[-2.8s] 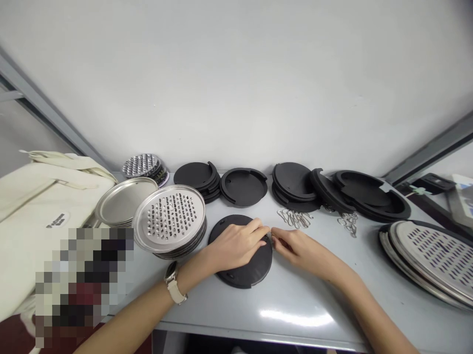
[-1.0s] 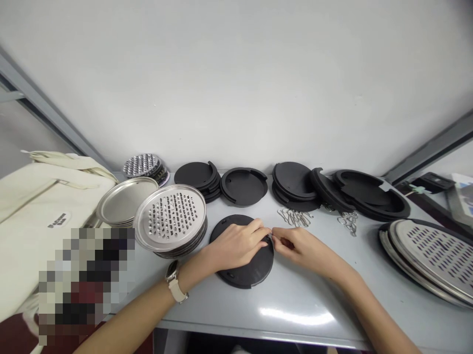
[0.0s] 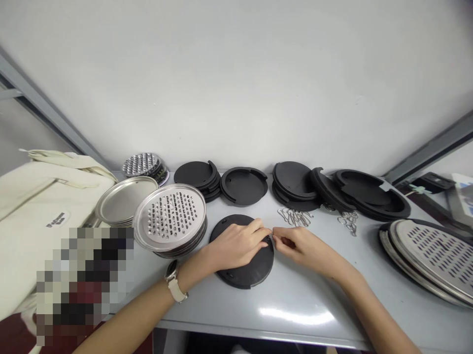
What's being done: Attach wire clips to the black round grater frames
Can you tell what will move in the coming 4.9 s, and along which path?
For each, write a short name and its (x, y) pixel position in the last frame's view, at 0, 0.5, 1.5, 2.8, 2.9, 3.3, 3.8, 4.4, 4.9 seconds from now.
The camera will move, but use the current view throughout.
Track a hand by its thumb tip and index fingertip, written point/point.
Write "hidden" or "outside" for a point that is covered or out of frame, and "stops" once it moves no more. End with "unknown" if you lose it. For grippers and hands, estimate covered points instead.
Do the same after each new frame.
left hand: (266, 243)/(270, 234) (266, 243)/(270, 233) (268, 243)/(272, 233) (265, 240)/(266, 231) (264, 239)/(266, 230) (264, 238)/(268, 228) (264, 239)/(270, 230) (263, 239)/(263, 236) (262, 242)/(261, 242)
right hand: (275, 240)/(288, 251) (276, 237)/(289, 249) (274, 242)/(286, 254) (272, 235)/(281, 247) (271, 235)/(277, 245) (271, 235)/(270, 244) (272, 235)/(273, 242) (271, 237)/(277, 248) (273, 241)/(288, 253)

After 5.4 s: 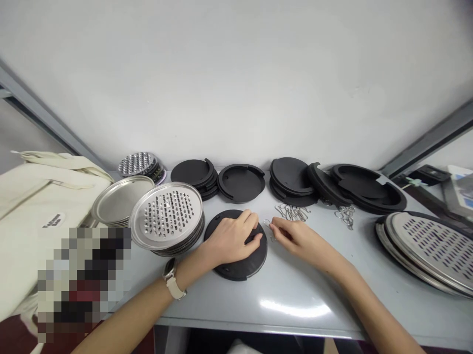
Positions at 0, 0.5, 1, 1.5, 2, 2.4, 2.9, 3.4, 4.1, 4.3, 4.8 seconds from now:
metal wire clip: (268, 225) (264, 235) (264, 235) (265, 235) (266, 236) (266, 236) (265, 236) (266, 237) (269, 239) (271, 239) (280, 213)
left hand: (259, 235)/(255, 229) (259, 239)/(257, 232) (262, 240)/(262, 231) stops
right hand: (272, 228)/(285, 239) (268, 236)/(280, 247) (267, 237)/(280, 249) (268, 238)/(280, 250) (268, 238)/(281, 250) (269, 239)/(281, 250) (269, 235)/(277, 248) (268, 236)/(278, 249) (271, 238)/(284, 250) (272, 238)/(288, 248) (283, 218)/(296, 227)

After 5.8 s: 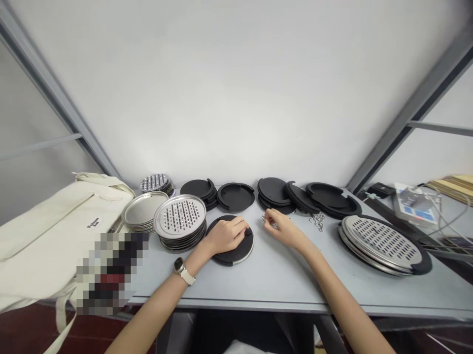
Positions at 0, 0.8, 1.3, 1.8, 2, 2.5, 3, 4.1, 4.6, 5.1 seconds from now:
black round grater frame: (230, 240) (229, 240) (232, 242) (235, 246) (235, 247) (235, 246) (235, 247) (237, 246) (237, 245) (241, 249)
metal wire clip: (264, 218) (298, 231) (301, 232) (299, 233) (299, 232) (253, 229) (253, 231) (256, 229) (259, 231) (259, 231)
left hand: (244, 230)/(247, 230) (242, 229)/(247, 230) (245, 229)/(251, 231) (227, 241)/(234, 237) (215, 244)/(216, 236) (216, 246)/(217, 236) (217, 246)/(215, 236) (226, 249)/(225, 233) (226, 250)/(225, 234) (222, 252)/(230, 235)
right hand: (267, 222)/(269, 225) (299, 233)/(299, 234) (301, 235)/(303, 238) (299, 236)/(303, 239) (299, 234)/(300, 228) (257, 230)/(255, 232) (257, 230)/(257, 235) (257, 228)/(256, 232) (261, 230)/(261, 233) (261, 231)/(259, 234)

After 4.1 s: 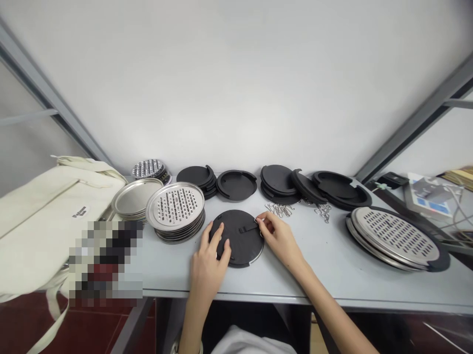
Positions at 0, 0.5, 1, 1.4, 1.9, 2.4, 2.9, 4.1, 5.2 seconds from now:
metal wire clip: (258, 220) (261, 223) (262, 223) (265, 228) stops
right hand: (260, 220)/(258, 224) (264, 222)/(263, 225) (263, 223)/(261, 226) (264, 231)/(262, 228) (264, 233)/(263, 228) (264, 234)/(264, 230) stops

